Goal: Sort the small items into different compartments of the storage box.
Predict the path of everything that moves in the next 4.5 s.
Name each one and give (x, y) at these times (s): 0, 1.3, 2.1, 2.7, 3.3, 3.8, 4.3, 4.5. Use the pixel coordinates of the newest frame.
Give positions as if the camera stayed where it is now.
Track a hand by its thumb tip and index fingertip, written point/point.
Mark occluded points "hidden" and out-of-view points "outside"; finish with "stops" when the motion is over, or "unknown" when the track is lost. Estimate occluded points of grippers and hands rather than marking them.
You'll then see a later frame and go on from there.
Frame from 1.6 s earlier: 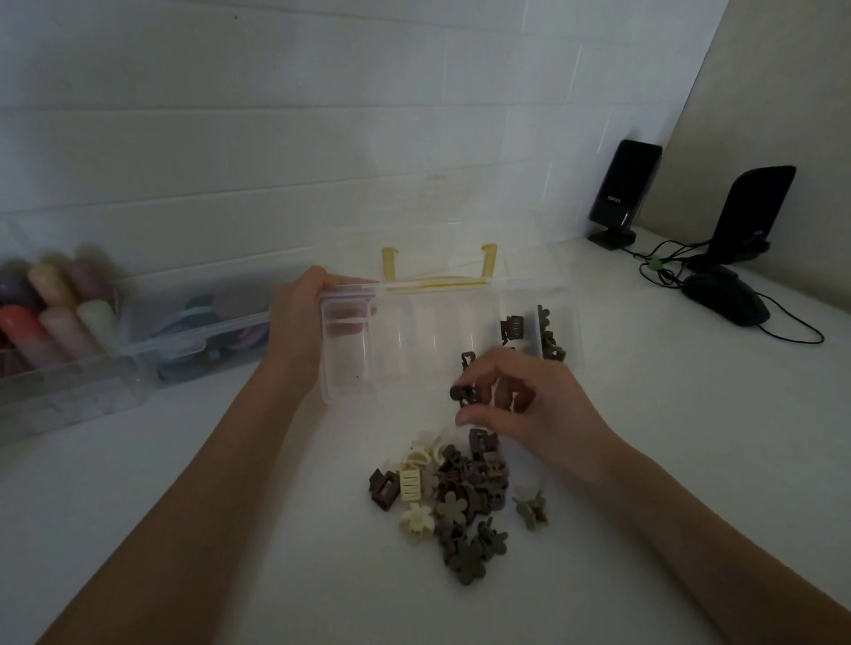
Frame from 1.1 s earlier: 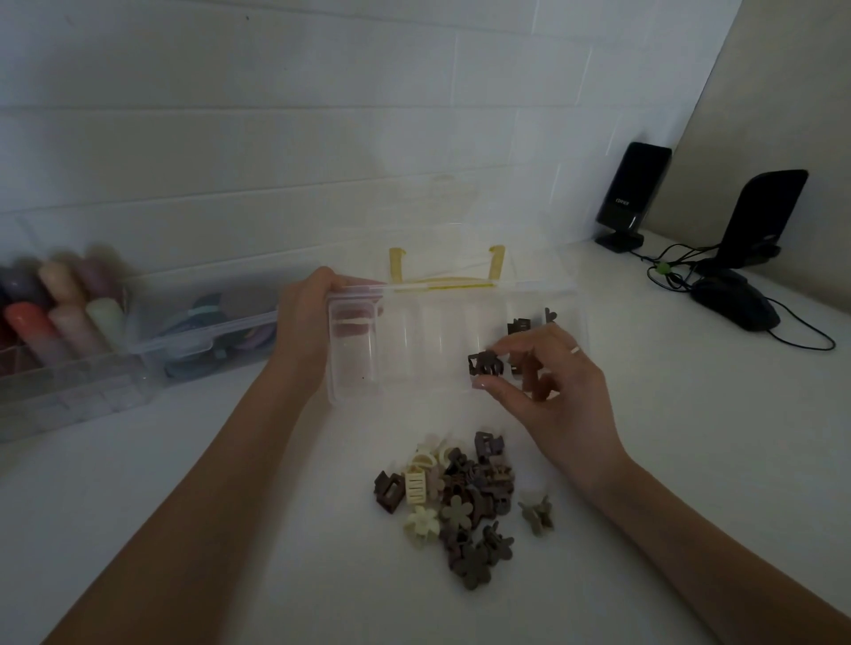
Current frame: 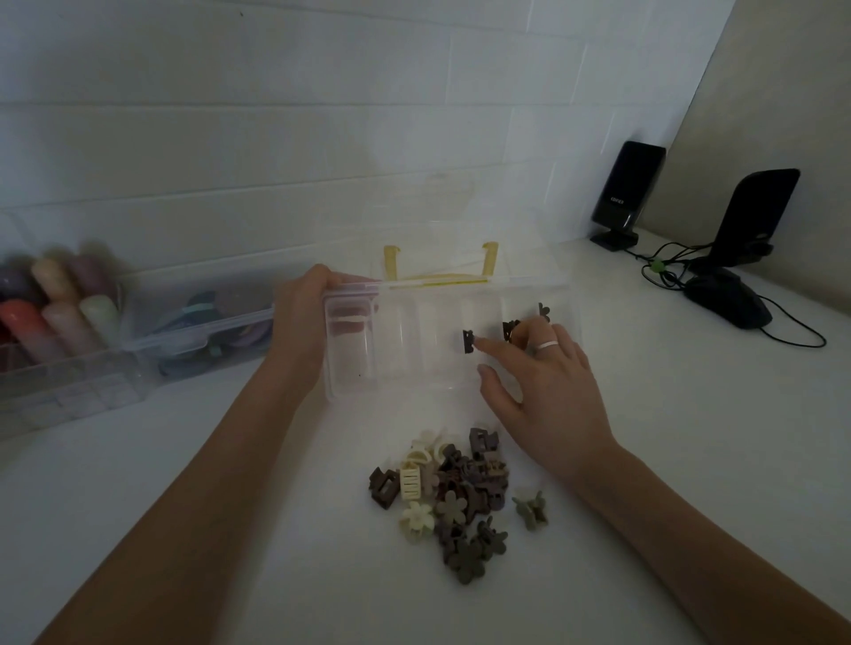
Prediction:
taupe square hair clip: (483, 440) (483, 440) (467, 404) (514, 355) (516, 363) stops
cream arched hair clip: (437, 448) (437, 448) (437, 448) (437, 448) (437, 448) (438, 447) (454, 386) (441, 365)
right hand: (488, 362)/(482, 340) (478, 415)/(462, 418) (470, 394)/(462, 391) (514, 347)/(515, 344) (443, 442)/(428, 421) (444, 448)/(439, 441) (450, 388)/(460, 387) (445, 370)/(443, 368)

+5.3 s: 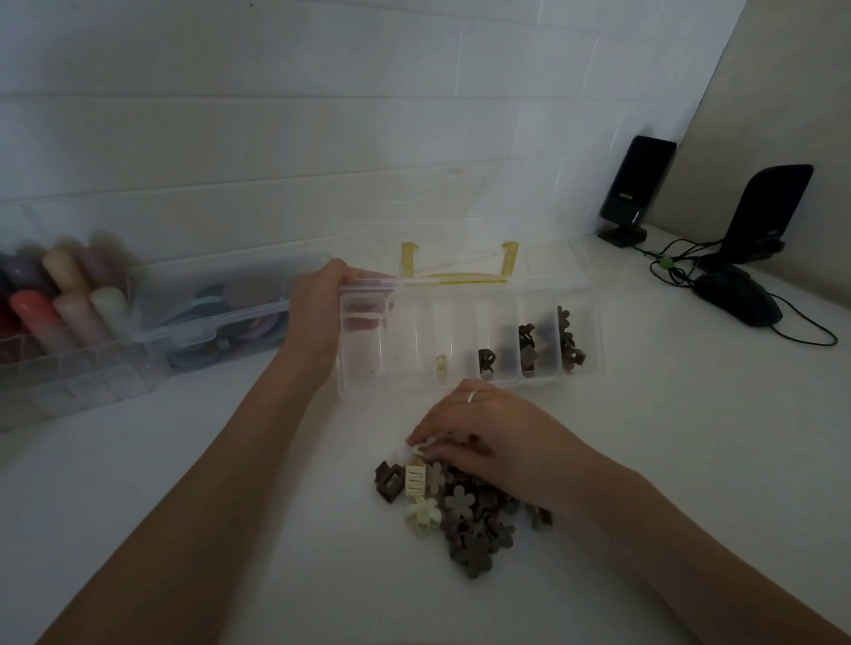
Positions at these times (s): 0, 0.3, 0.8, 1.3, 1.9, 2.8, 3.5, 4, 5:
clear compartment box with yellow handle: (468, 330) (467, 330) (469, 330) (470, 329) (471, 330) (471, 329) (466, 327) (451, 329) (450, 331)
cream arched hair clip: (423, 450) (434, 438) (455, 381) (449, 362) (446, 369) stops
cream rectangular slotted hair clip: (416, 480) (416, 480) (416, 480) (416, 480) (416, 480) (415, 464) (494, 357) (530, 324) (516, 324)
right hand: (418, 446)/(403, 433) (420, 451)/(423, 427) (441, 399)/(475, 390) (456, 366)/(450, 365) (439, 410)/(425, 383) (428, 468)/(416, 448) (488, 367)/(503, 354) (531, 339)/(538, 324) (562, 349)/(523, 357)

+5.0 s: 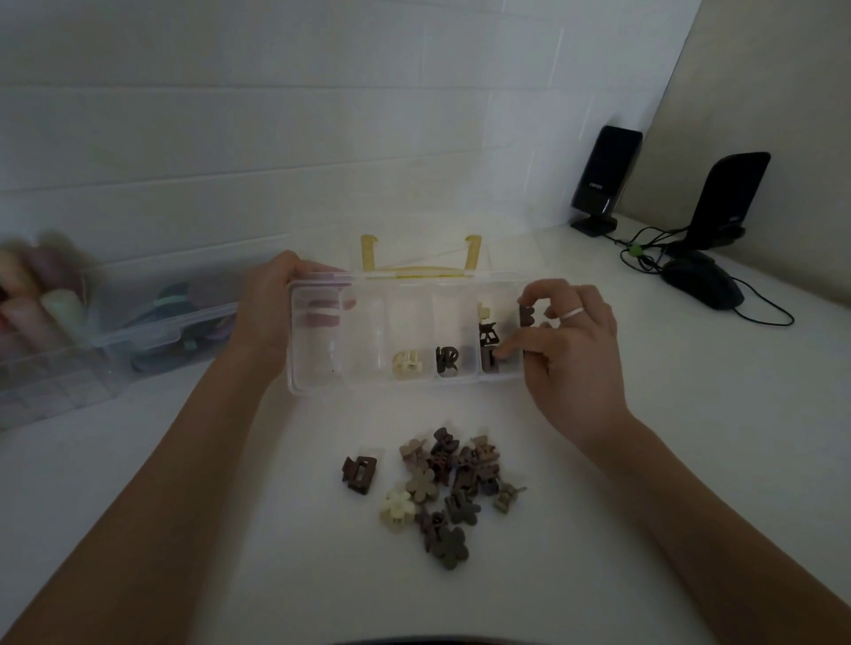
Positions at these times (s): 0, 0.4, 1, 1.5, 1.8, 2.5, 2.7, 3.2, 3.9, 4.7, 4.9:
clear compartment box with yellow handle: (424, 323) (426, 322) (428, 323) (429, 322) (429, 322) (429, 323) (428, 323) (428, 323) (429, 321) (460, 326) (463, 327)
brown rectangular hair clip: (359, 473) (359, 473) (411, 417) (452, 373) (509, 322) (502, 336) (500, 340) (495, 349) hidden hidden hidden
dark grey arched hair clip: (443, 438) (443, 438) (443, 438) (443, 438) (443, 438) (443, 438) (443, 438) (448, 431) (440, 362) (437, 349) (441, 372)
left hand: (309, 270)/(350, 282) (311, 272)/(351, 280) (314, 275)/(350, 281) (313, 273)/(350, 280) (314, 273)/(350, 281) (314, 274)/(347, 279) (313, 273)/(346, 279) (314, 274)/(351, 280) (317, 274)/(349, 280) (345, 279)/(379, 285) (345, 280)/(379, 285)
right hand: (533, 338)/(497, 347) (458, 390)/(417, 388) (381, 459)/(365, 459) (459, 354)/(438, 346) (527, 307)/(516, 298) (461, 362)/(450, 361) (447, 398)/(425, 393) (445, 426)/(430, 415) (458, 368)/(443, 351) (457, 354)/(449, 349) (461, 351)/(457, 338)

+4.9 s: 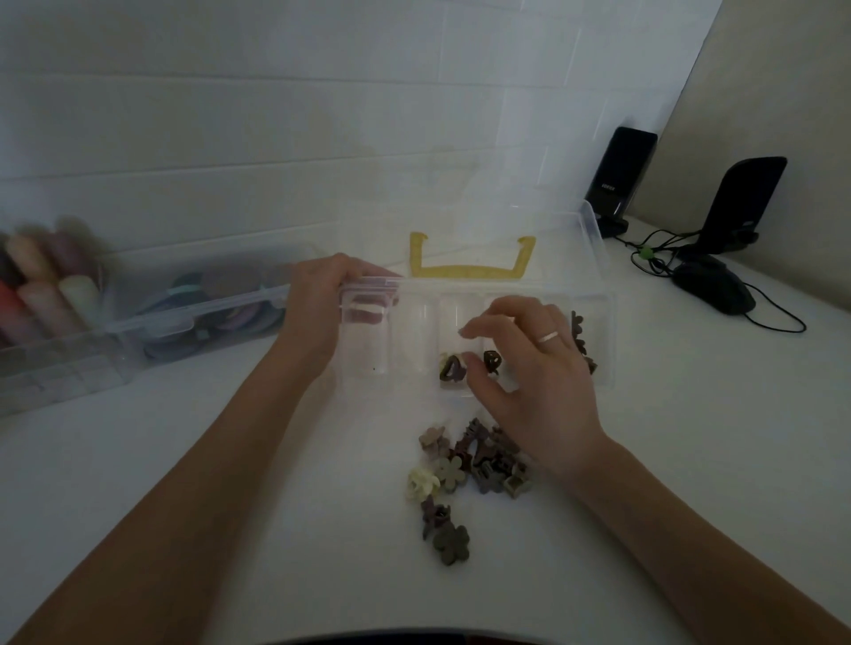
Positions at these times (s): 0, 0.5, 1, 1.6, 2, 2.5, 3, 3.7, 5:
cream arched hair clip: (428, 357) (428, 357) (428, 357) (428, 357) (428, 357) (446, 357) (464, 357) (464, 358) (424, 346)
dark grey arched hair clip: (452, 368) (452, 368) (455, 331) (457, 319) (457, 347) (458, 346) (458, 346) (458, 346) (462, 366)
right hand: (473, 347)/(469, 334) (475, 362)/(464, 310) (476, 365)/(452, 308) (475, 361)/(450, 313) (475, 363)/(453, 340) (471, 350)/(467, 347) (467, 348)/(463, 342) (466, 344)/(479, 353) (472, 340)/(464, 341)

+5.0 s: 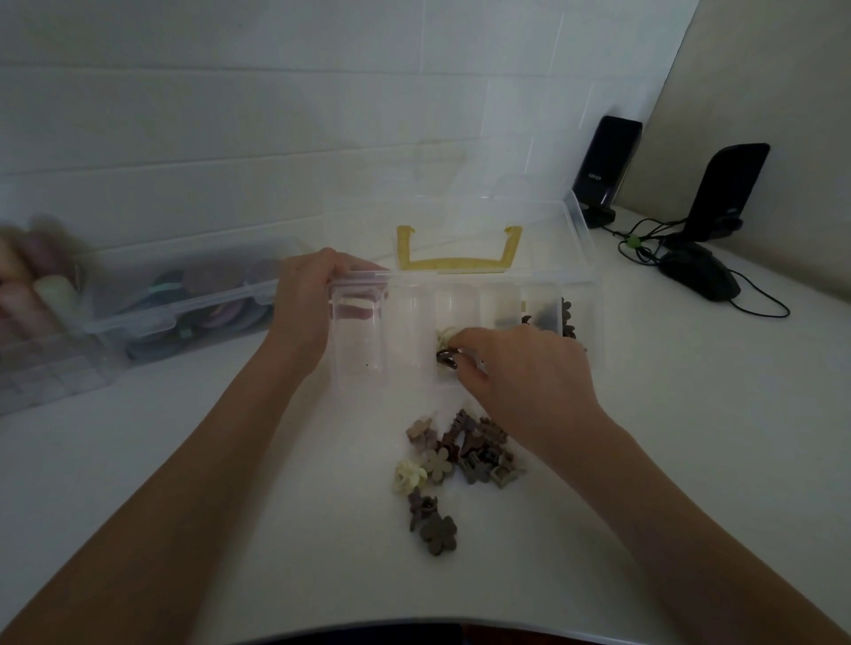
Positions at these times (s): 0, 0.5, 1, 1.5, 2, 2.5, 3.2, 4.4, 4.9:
clear compartment box with yellow handle: (463, 315) (466, 314) (460, 313) (449, 313) (429, 314) (428, 315) (425, 315) (415, 314) (418, 311)
dark grey arched hair clip: (448, 358) (450, 357) (401, 353) stops
small grey-brown claw clip: (463, 422) (463, 422) (463, 422) (447, 399) (456, 333) (455, 332) (491, 295) (479, 421) (471, 420)
left hand: (345, 270)/(381, 275) (349, 268)/(382, 273) (341, 269)/(373, 273) (333, 268)/(368, 274) (313, 267)/(352, 276) (312, 266)/(352, 277) (312, 264)/(355, 272) (308, 270)/(349, 276) (302, 261)/(345, 274)
right hand: (457, 332)/(450, 333) (453, 336)/(446, 338) (433, 385)/(440, 387) (436, 388)/(434, 392) (464, 339)/(479, 326) (469, 331)/(452, 317) (505, 302)/(494, 289) (526, 329)/(498, 335) (453, 408)/(454, 399)

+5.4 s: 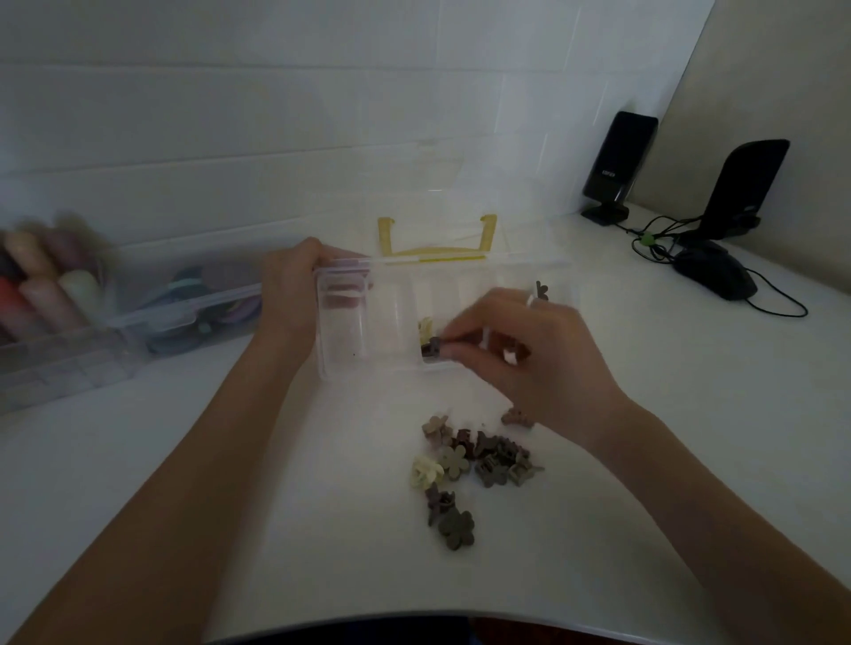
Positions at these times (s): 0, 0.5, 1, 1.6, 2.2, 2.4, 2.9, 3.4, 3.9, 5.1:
small grey-brown claw clip: (433, 347) (385, 346) stops
beige flower hair clip: (436, 428) (436, 428) (436, 428) (421, 387) (415, 353) (442, 312) (535, 287) stops
small tan claw clip: (517, 418) (517, 418) (517, 418) (517, 418) (517, 418) (517, 418) (517, 418) (517, 418) (512, 405) (383, 341)
left hand: (333, 260)/(369, 267) (337, 262)/(368, 265) (338, 261)/(371, 265) (335, 261)/(370, 264) (337, 260)/(371, 265) (329, 260)/(368, 269) (317, 259)/(355, 270) (315, 257)/(353, 268) (321, 257)/(356, 266) (323, 260)/(360, 266)
right hand: (443, 345)/(442, 338) (437, 317)/(419, 303) (433, 406)/(414, 400) (413, 380)/(417, 381) (419, 367)/(407, 333) (442, 319)/(449, 301) (536, 285)/(546, 279) (501, 304)/(522, 332) (468, 410)/(491, 405) (436, 440)/(457, 423)

